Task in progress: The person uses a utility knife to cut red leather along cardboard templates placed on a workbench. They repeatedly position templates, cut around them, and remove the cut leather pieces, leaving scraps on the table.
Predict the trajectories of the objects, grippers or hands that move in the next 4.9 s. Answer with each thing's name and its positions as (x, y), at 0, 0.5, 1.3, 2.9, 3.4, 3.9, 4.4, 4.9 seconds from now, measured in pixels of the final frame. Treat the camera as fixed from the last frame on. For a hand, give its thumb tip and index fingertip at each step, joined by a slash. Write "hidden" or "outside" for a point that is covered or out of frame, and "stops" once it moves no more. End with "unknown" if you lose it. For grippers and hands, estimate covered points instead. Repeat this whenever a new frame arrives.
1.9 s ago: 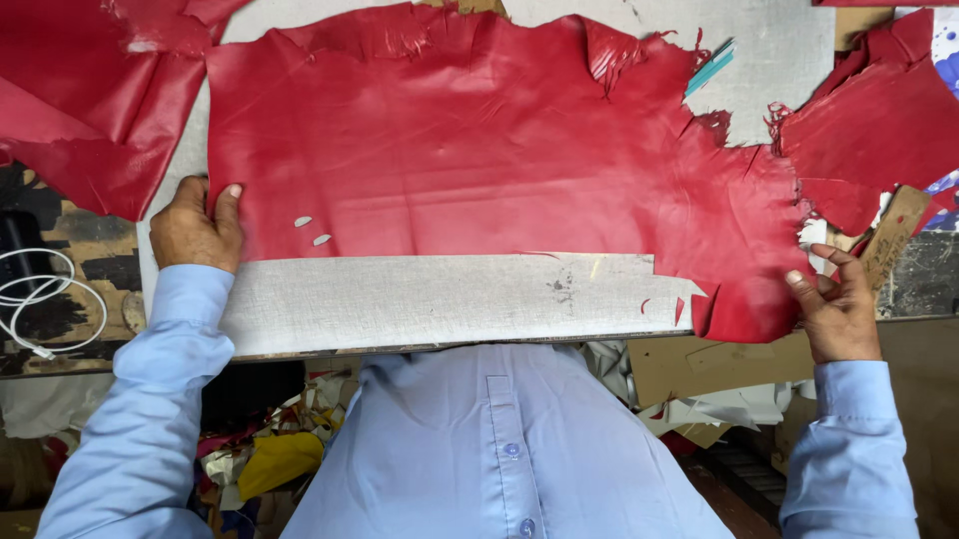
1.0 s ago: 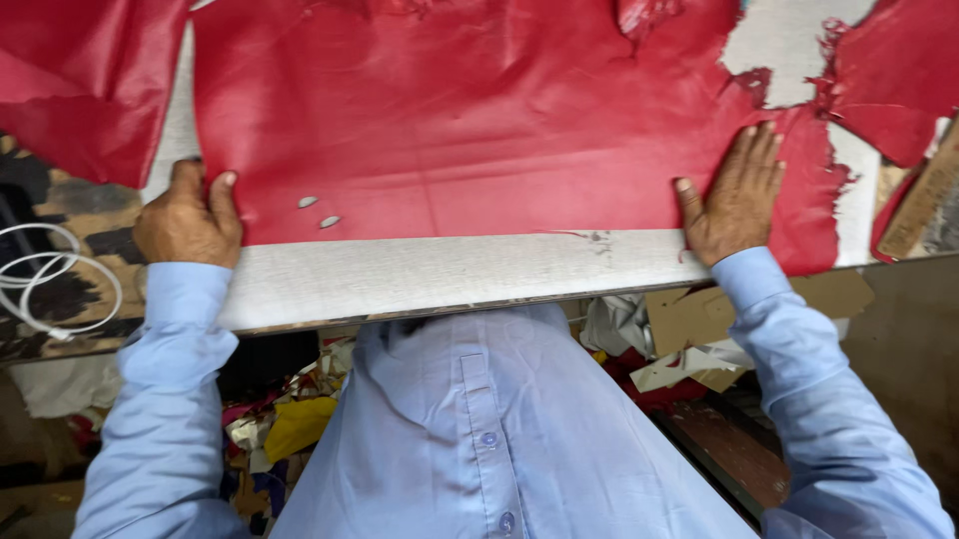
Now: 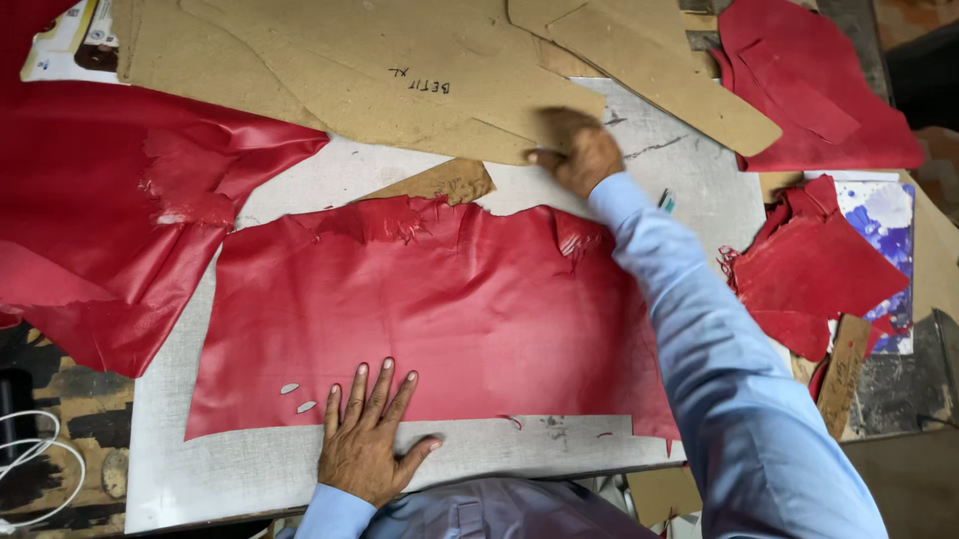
long narrow cardboard strip template: hidden hidden hidden hidden outside (281, 102) (529, 307) (577, 356)
large cardboard pattern marked XL: (412, 72) (452, 36) (389, 5) outside outside (554, 112) hidden hidden
wide cardboard pattern sheet: (345, 120) (345, 120) (302, 42) outside outside outside hidden hidden
left hand: (439, 442)/(411, 375) (400, 260)/(342, 229) (393, 125)/(359, 79) outside outside unknown
right hand: (523, 169)/(545, 122) (544, 95)/(543, 74) (449, 76)/(449, 21) outside (487, 34)/outside (365, 268)/(343, 246) (518, 314)/(505, 283) (630, 345)/(620, 340)

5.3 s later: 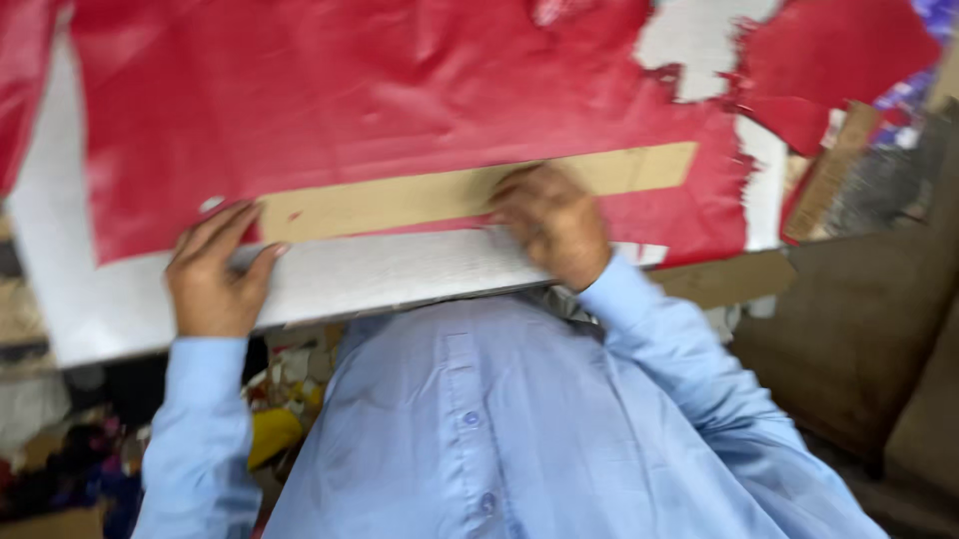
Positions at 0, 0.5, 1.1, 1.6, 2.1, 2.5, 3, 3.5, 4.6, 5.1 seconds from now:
long narrow cardboard strip template: (472, 192) (486, 169) (480, 188) (483, 186) (476, 187) (495, 187) (483, 189) (466, 189) (471, 186) (457, 206)
left hand: (284, 249)/(252, 206) (273, 233)/(256, 203) (276, 236)/(257, 205) (278, 233)/(257, 212) (272, 238)/(259, 221) (273, 237)/(250, 220) (235, 251)/(143, 231) (240, 236)/(175, 214) (305, 244)/(284, 220) (451, 285)/(428, 218)
right hand: (521, 210)/(513, 204) (663, 194)/(700, 134) (648, 208)/(667, 176) (653, 205)/(668, 176) (660, 209)/(679, 176) (661, 205)/(677, 180) (651, 200)/(662, 172) (640, 205)/(658, 181) (642, 193)/(657, 168) (653, 160)/(662, 143)

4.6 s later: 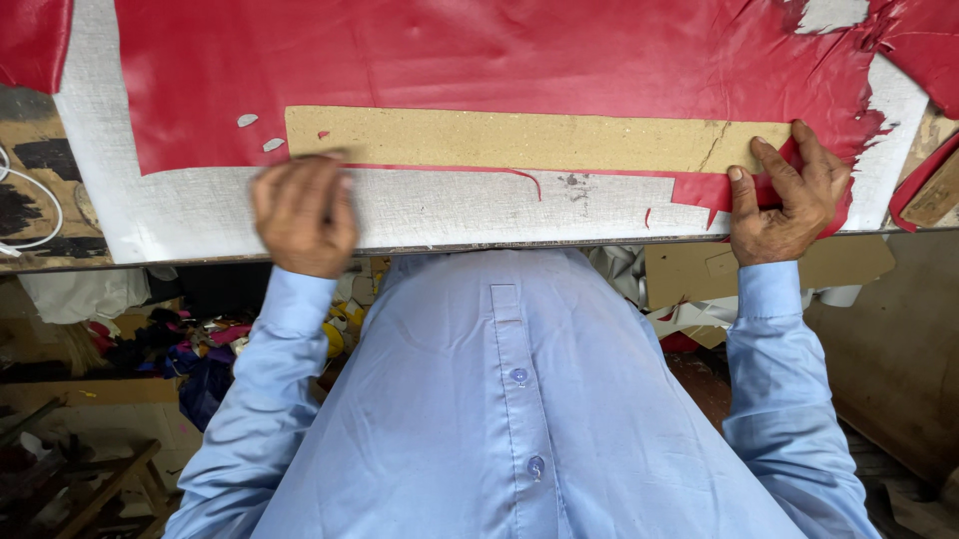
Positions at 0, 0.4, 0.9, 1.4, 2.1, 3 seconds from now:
long narrow cardboard strip template: (539, 142) (520, 162) (501, 159) (496, 150) (472, 161) (485, 153)
teal utility knife: outside outside outside (547, 15) (274, 111) (291, 51)
left hand: (358, 179)/(341, 150) (500, 246)/(487, 171) (491, 270)/(487, 181) (488, 264)/(488, 176) (443, 245)/(472, 180) (463, 253)/(480, 177)
right hand: (729, 179)/(755, 153) (754, 142)/(771, 123) outside outside (325, 138)/(289, 164) (337, 80)/(306, 101)

